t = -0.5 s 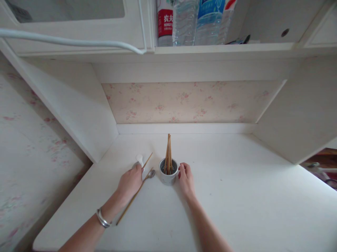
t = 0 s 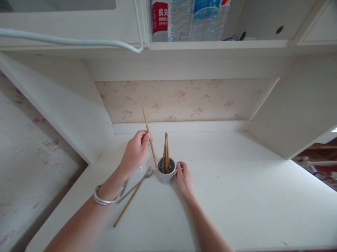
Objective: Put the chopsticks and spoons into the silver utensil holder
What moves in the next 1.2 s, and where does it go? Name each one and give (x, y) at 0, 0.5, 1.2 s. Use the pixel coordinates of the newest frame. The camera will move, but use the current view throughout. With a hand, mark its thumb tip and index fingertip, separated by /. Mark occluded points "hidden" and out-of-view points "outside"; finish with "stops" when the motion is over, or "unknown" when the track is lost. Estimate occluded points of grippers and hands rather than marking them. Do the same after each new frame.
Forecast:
wooden chopstick: (150, 137) (163, 148) (166, 150)
left hand: (149, 135)/(150, 139) (163, 150)/(164, 152) (168, 155)/(168, 154)

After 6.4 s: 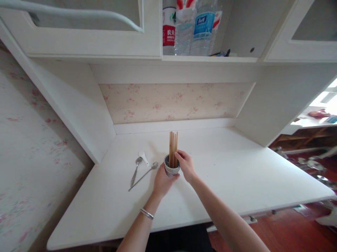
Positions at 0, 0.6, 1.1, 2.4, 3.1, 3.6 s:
long thin metal spoon: (144, 176) (144, 176) (144, 176) (164, 143) (167, 156) (166, 155)
right hand: (176, 153)/(174, 152) (176, 154)/(173, 155) (170, 173)/(175, 156) (171, 173)/(175, 158) stops

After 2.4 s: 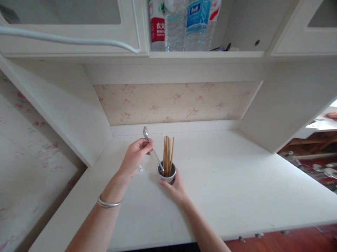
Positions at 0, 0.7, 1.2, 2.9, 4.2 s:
silver perforated utensil holder: (167, 174) (168, 174) (166, 174) (158, 173) (164, 175)
long thin metal spoon: (154, 150) (160, 162) (161, 159) stops
metal tablespoon: (129, 176) (129, 176) (129, 176) (151, 158) (173, 164)
left hand: (155, 144)/(155, 144) (163, 160)/(161, 158) (169, 182)/(165, 162) (164, 182)/(165, 164) (166, 187)/(164, 164)
right hand: (163, 182)/(169, 165) (162, 182)/(169, 164) (161, 183)/(167, 166) (150, 158)/(157, 150) (161, 181)/(166, 166)

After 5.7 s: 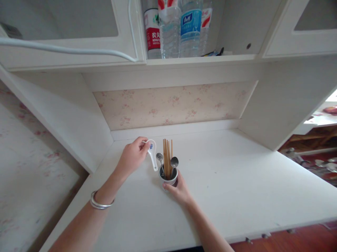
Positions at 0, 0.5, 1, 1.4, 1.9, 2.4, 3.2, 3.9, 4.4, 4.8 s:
silver perforated utensil holder: hidden hidden (170, 175) (197, 153) hidden hidden (207, 147) stops
long thin metal spoon: (162, 165) (162, 165) (162, 165) (196, 140) hidden hidden (205, 134) stops
metal tablespoon: (173, 167) (173, 167) (173, 167) (207, 145) hidden hidden (216, 138) stops
white ceramic soup spoon: (152, 153) (167, 171) (170, 170) (200, 148) hidden hidden (209, 140) stops
bunch of wooden chopsticks: (167, 158) (167, 158) (167, 158) (203, 135) hidden hidden (213, 129) stops
left hand: (150, 144)/(149, 143) (166, 164)/(167, 165) (153, 170)/(153, 175) (153, 173)/(149, 183) stops

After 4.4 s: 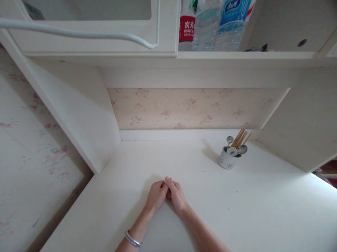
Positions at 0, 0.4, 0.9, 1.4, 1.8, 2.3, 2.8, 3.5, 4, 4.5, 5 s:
silver perforated utensil holder: (229, 159) (229, 159) (229, 159) (229, 159) (229, 159) (229, 159) (229, 159) (229, 159) (229, 159) (229, 159) (206, 182)
long thin metal spoon: (229, 144) (229, 144) (229, 144) (229, 144) (229, 144) (229, 144) (229, 144) (229, 144) (229, 144) (229, 144) (200, 161)
metal tablespoon: (241, 150) (241, 150) (241, 150) (241, 150) (241, 150) (241, 150) (241, 150) (241, 150) (241, 150) (241, 150) (211, 165)
white ceramic soup spoon: (232, 152) (232, 152) (232, 152) (232, 152) (232, 152) (232, 152) (232, 152) (232, 152) (232, 152) (232, 152) (205, 168)
bunch of wooden chopsticks: (239, 139) (239, 139) (239, 139) (239, 139) (239, 139) (239, 139) (239, 139) (239, 139) (239, 139) (239, 139) (208, 155)
left hand: (170, 179)/(171, 191) (170, 180)/(174, 187) (169, 180)/(171, 190) (170, 180)/(174, 186) (170, 181)/(174, 187) (170, 180)/(173, 187) (170, 181)/(174, 188) (171, 181)/(174, 188) (170, 180)/(172, 192) (168, 182)/(170, 182) (166, 178)/(164, 176)
right hand: (167, 178)/(167, 190) (166, 179)/(166, 190) (166, 178)/(168, 190) (165, 179)/(165, 191) (165, 180)/(164, 191) (164, 180)/(164, 190) (164, 180)/(163, 191) (164, 180)/(164, 191) (172, 178)/(169, 191) (223, 164)/(247, 164) unknown

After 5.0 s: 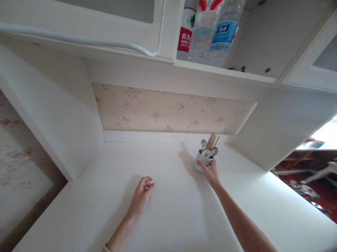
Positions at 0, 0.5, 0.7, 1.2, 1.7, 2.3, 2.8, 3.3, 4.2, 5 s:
silver perforated utensil holder: (191, 185) (146, 240) (143, 239) (147, 227) (144, 227) (145, 236) (165, 231) (167, 213) (163, 196) (164, 198)
long thin metal spoon: (187, 166) (130, 205) (124, 206) hidden hidden hidden hidden hidden hidden hidden
metal tablespoon: (196, 170) (148, 199) (143, 196) hidden hidden hidden (134, 201) hidden hidden (127, 159)
white ceramic soup spoon: (191, 173) (145, 206) (142, 203) (144, 192) (141, 188) (135, 191) (126, 186) (123, 161) hidden (133, 152)
bunch of wooden chopsticks: (195, 160) (134, 195) (128, 197) (132, 191) (129, 192) (137, 197) (139, 210) (115, 178) (119, 156) (126, 163)
left hand: (155, 183)/(153, 181) (132, 174)/(139, 167) (132, 175)/(138, 168) (135, 175)/(141, 172) (138, 176)/(140, 171) (142, 179)/(139, 171) (132, 173)/(129, 170) (128, 158)/(128, 149) (142, 150)/(140, 148) (132, 142)/(127, 144)

